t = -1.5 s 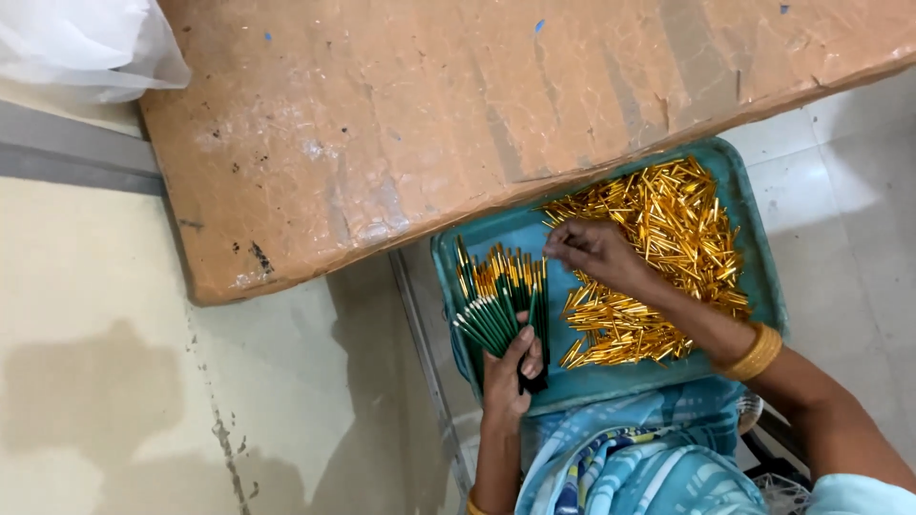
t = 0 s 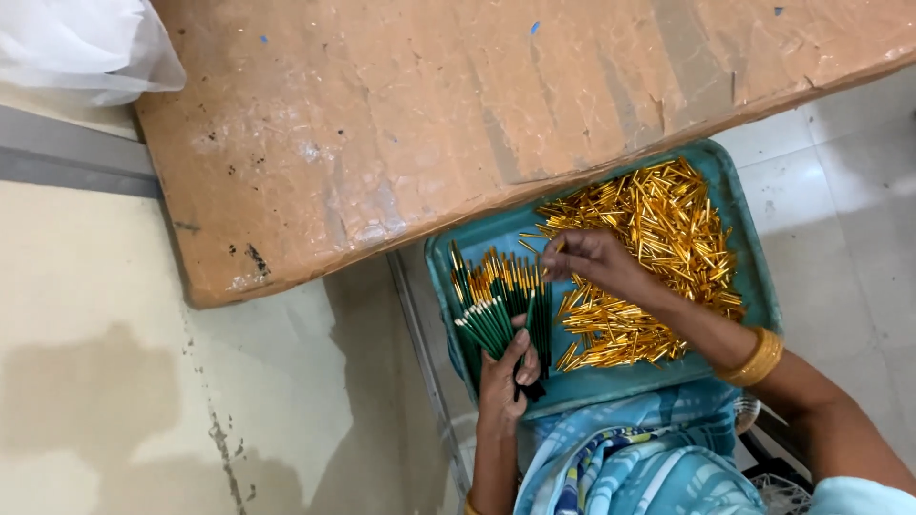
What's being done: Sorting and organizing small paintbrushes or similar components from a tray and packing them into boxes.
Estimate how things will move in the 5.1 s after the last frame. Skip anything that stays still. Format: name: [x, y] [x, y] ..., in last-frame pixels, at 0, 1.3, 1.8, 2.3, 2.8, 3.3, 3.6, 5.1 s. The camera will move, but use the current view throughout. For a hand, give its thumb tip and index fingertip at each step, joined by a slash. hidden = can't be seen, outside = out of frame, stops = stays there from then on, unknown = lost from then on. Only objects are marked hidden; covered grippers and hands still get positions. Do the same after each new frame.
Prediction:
bunch of green brush handles: [491, 329] [495, 327] [513, 332] [497, 336] [493, 327] [535, 347] [512, 337] [507, 341]
left hand: [522, 334]/[525, 317] [529, 334]/[531, 315] [537, 333]/[538, 322] [516, 343]/[517, 331] [525, 333]/[530, 318] [531, 355]/[533, 326] [530, 349]/[529, 333] [525, 345]/[518, 330]
right hand: [551, 259]/[545, 263] [549, 256]/[547, 260] [546, 278]/[549, 282] [532, 244]/[515, 229] [552, 263]/[549, 270] [547, 289]/[552, 296] [560, 241]/[561, 226] [563, 245]/[553, 226]

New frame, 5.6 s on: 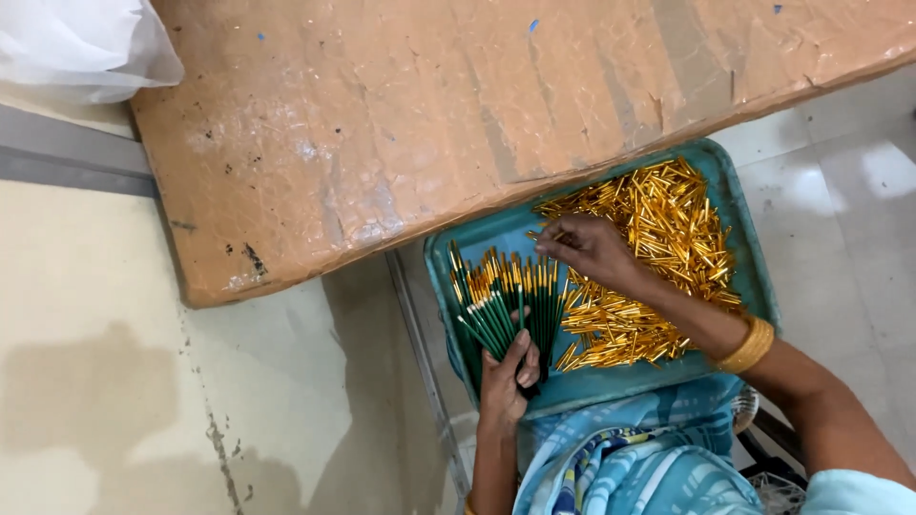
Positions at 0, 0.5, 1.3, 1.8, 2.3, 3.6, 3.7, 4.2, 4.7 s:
green brush with gold ferrule: [521, 303] [546, 303] hidden hidden hidden hidden hidden hidden hidden
green brush with gold ferrule: hidden hidden [513, 318] [537, 311] [549, 314] hidden hidden hidden hidden
left hand: [525, 334]/[524, 310] [540, 331]/[539, 315] [522, 336]/[516, 305] [523, 334]/[533, 323] [532, 335]/[539, 326] [528, 333]/[537, 316] [531, 334]/[538, 318] [535, 334]/[536, 322] [521, 347]/[524, 334]
right hand: [542, 247]/[542, 248] [549, 276]/[551, 286] [535, 248]/[536, 247] [551, 267]/[549, 276] [560, 277]/[563, 283] [553, 262]/[550, 269] [555, 266]/[551, 272] [552, 281]/[554, 288] [558, 245]/[551, 226]

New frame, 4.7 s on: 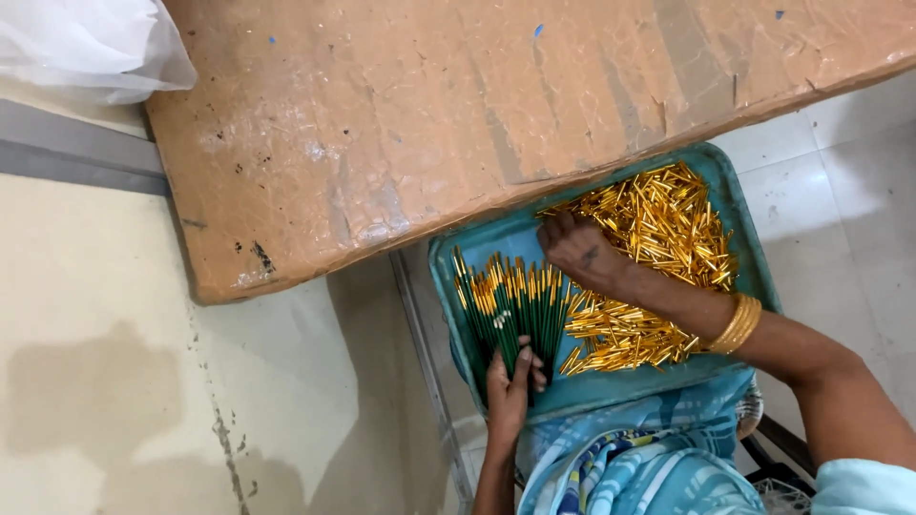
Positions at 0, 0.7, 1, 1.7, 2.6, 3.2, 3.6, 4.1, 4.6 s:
bunch of green brush handles: [505, 338] [504, 322] [512, 317] [510, 338] [539, 328] [508, 327] [511, 313] [524, 324] [510, 319]
left hand: [525, 351]/[528, 338] [534, 337]/[537, 319] [547, 331]/[548, 318] [526, 348]/[532, 337] [537, 346]/[535, 315] [525, 335]/[528, 319] [537, 325]/[542, 307] [544, 324]/[546, 311] [527, 334]/[529, 319]
right hand: [562, 249]/[556, 230] [570, 255]/[565, 258] [570, 276]/[572, 280] [557, 245]/[553, 235] [550, 277]/[556, 284] [557, 236]/[548, 224] [570, 249]/[564, 253] [551, 276]/[554, 281] [545, 229]/[545, 225]

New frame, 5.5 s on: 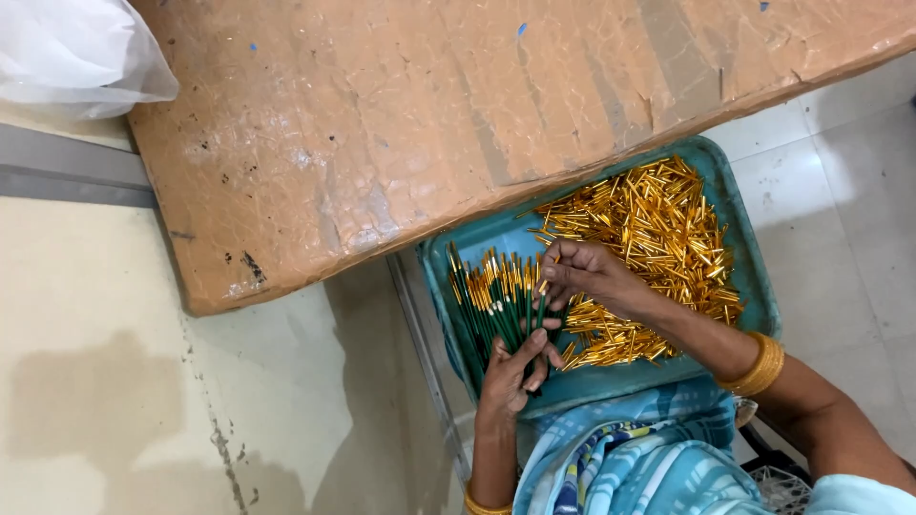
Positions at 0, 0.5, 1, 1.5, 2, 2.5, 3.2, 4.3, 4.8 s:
left hand: [539, 332]/[546, 316] [538, 330]/[543, 321] [521, 340]/[523, 330] [530, 333]/[541, 316] [527, 334]/[529, 316] [524, 334]/[532, 327] [533, 324]/[536, 312] [518, 334]/[526, 316] [536, 335]/[535, 320]
right hand: [552, 269]/[546, 276] [554, 279]/[555, 286] [541, 247]/[535, 234] [551, 265]/[546, 272] [543, 261]/[535, 254] [547, 240]/[548, 236] [548, 275]/[555, 281] [544, 259]/[541, 264] [542, 288]/[545, 295]

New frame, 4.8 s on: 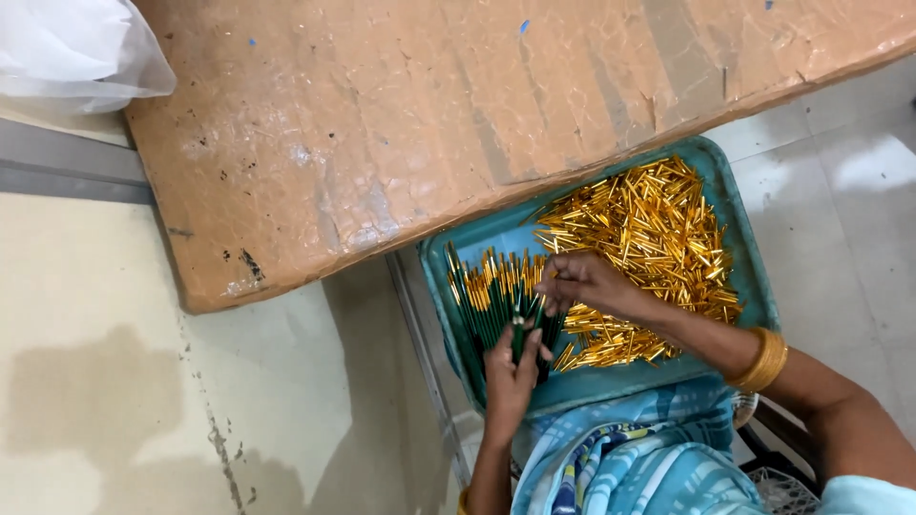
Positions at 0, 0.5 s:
left hand: [537, 335]/[537, 319] [516, 345]/[518, 338]
right hand: [544, 287]/[547, 295] [534, 236]/[533, 231]

